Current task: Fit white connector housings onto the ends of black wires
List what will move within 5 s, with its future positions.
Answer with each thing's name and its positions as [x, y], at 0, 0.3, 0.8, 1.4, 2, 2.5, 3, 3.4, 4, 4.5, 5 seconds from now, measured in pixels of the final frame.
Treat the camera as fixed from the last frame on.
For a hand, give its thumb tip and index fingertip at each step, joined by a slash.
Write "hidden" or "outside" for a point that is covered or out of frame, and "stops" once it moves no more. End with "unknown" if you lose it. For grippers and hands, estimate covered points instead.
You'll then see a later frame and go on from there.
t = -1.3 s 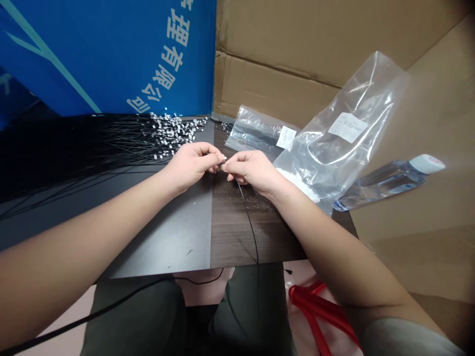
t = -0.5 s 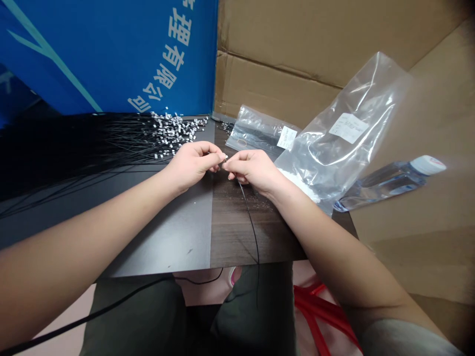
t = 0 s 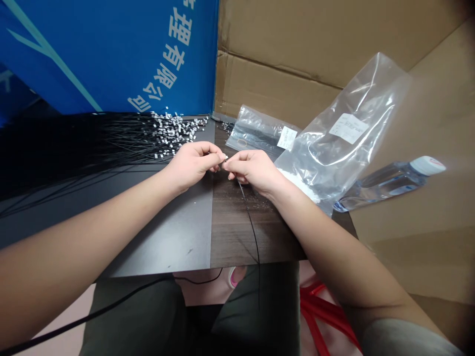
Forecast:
thin black wire: [253, 227] [253, 228] [249, 228] [249, 228] [246, 230] [220, 226] [217, 228] stops
right hand: [223, 167]/[228, 170] [223, 167]/[228, 170] [221, 166]/[225, 169] [222, 167]/[226, 169] [224, 160]/[221, 160] [229, 152]/[229, 155] [228, 153]/[228, 159] [231, 158]/[233, 162] stops

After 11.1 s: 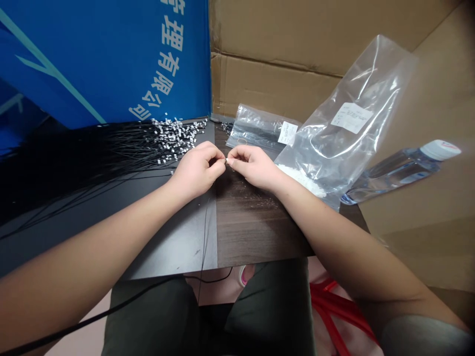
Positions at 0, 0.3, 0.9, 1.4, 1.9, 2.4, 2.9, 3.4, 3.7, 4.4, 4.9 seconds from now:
thin black wire: [206, 231] [204, 232] [206, 232] [205, 233] [209, 233] [208, 233] [205, 233] [205, 233] [209, 232] [199, 231] [190, 234]
left hand: [223, 162]/[223, 167] [222, 164]/[223, 169] [225, 163]/[224, 167] [224, 167]/[225, 170] [224, 168]/[224, 172] [227, 166]/[226, 169] [225, 168]/[225, 171] [225, 168]/[225, 172] [228, 165]/[226, 169] [228, 168]/[225, 170] [229, 174]/[226, 177]
right hand: [228, 162]/[231, 166] [229, 163]/[231, 167] [231, 160]/[233, 163] [232, 164]/[232, 167] [232, 164]/[233, 167] [232, 165]/[234, 167] [232, 167]/[232, 170] [231, 167]/[231, 171] [231, 163]/[234, 166] [231, 165]/[234, 168] [234, 171]/[236, 173]

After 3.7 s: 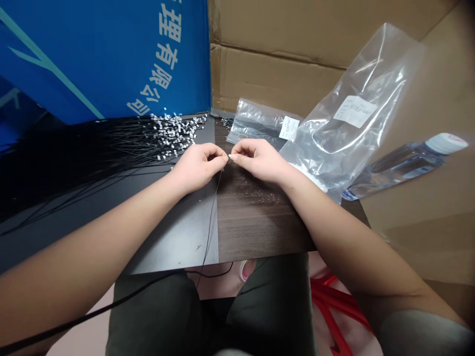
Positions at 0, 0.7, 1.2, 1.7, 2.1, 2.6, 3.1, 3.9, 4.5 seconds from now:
thin black wire: [209, 227] [199, 227] [191, 229] [189, 230] [189, 231] [188, 230] [186, 228] stops
left hand: [228, 161]/[227, 165] [228, 163]/[226, 166] [230, 169]/[226, 173] [231, 171]/[227, 173] [232, 170]/[228, 173] [234, 165]/[231, 165] [231, 162]/[230, 163] [228, 163]/[228, 164] [229, 156]/[226, 160]
right hand: [232, 159]/[235, 161] [232, 160]/[235, 164] [234, 167]/[236, 169] [235, 169]/[237, 170] [233, 170]/[237, 171] [235, 163]/[239, 165] [234, 161]/[239, 165] stops

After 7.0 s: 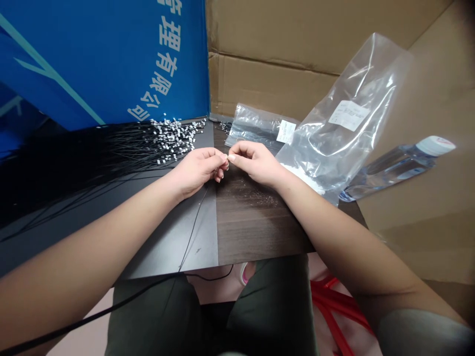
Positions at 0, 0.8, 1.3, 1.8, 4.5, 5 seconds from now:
thin black wire: [193, 229] [173, 228] [187, 229] [170, 232] hidden hidden
small white connector housing: [228, 158] [237, 149] hidden hidden hidden hidden
right hand: [227, 158]/[232, 162] [235, 151]/[241, 155] [230, 160]/[233, 165] [236, 154]/[239, 157] [228, 156]/[224, 161] [228, 154]/[226, 160]

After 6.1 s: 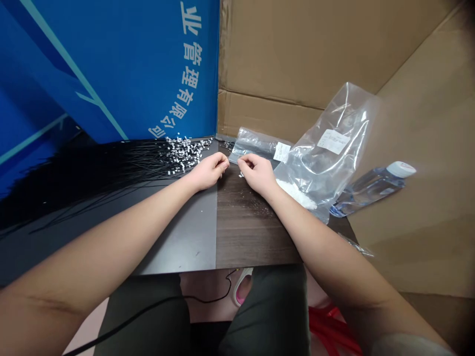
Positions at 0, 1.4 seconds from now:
left hand: [229, 165]/[226, 169] [227, 172]/[211, 174]
right hand: [240, 162]/[239, 167] [232, 167]/[229, 173]

